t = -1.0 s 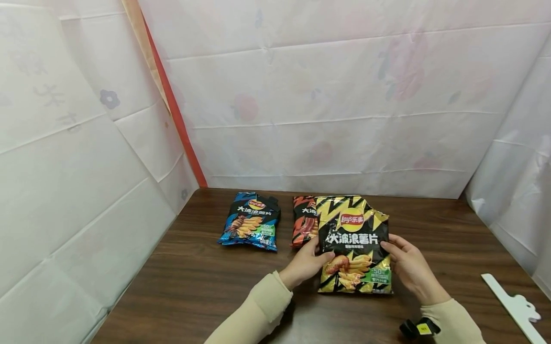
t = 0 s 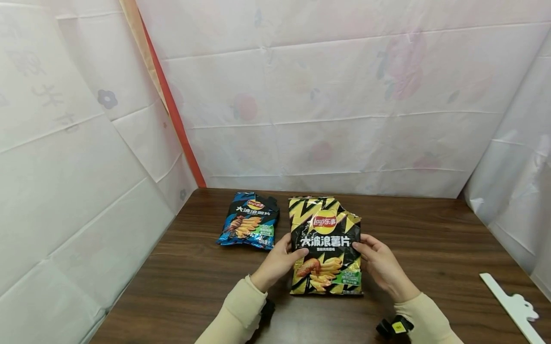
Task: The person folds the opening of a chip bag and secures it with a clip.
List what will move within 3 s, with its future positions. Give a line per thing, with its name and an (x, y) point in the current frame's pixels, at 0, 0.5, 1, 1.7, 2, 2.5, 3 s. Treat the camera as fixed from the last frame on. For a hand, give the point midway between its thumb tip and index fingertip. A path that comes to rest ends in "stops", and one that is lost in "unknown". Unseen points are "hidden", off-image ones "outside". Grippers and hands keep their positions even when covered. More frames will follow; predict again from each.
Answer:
left hand: (299, 241) (291, 242) (290, 241) (292, 242) (292, 242) (284, 231) unknown
right hand: (346, 241) (338, 244) (345, 231) stops

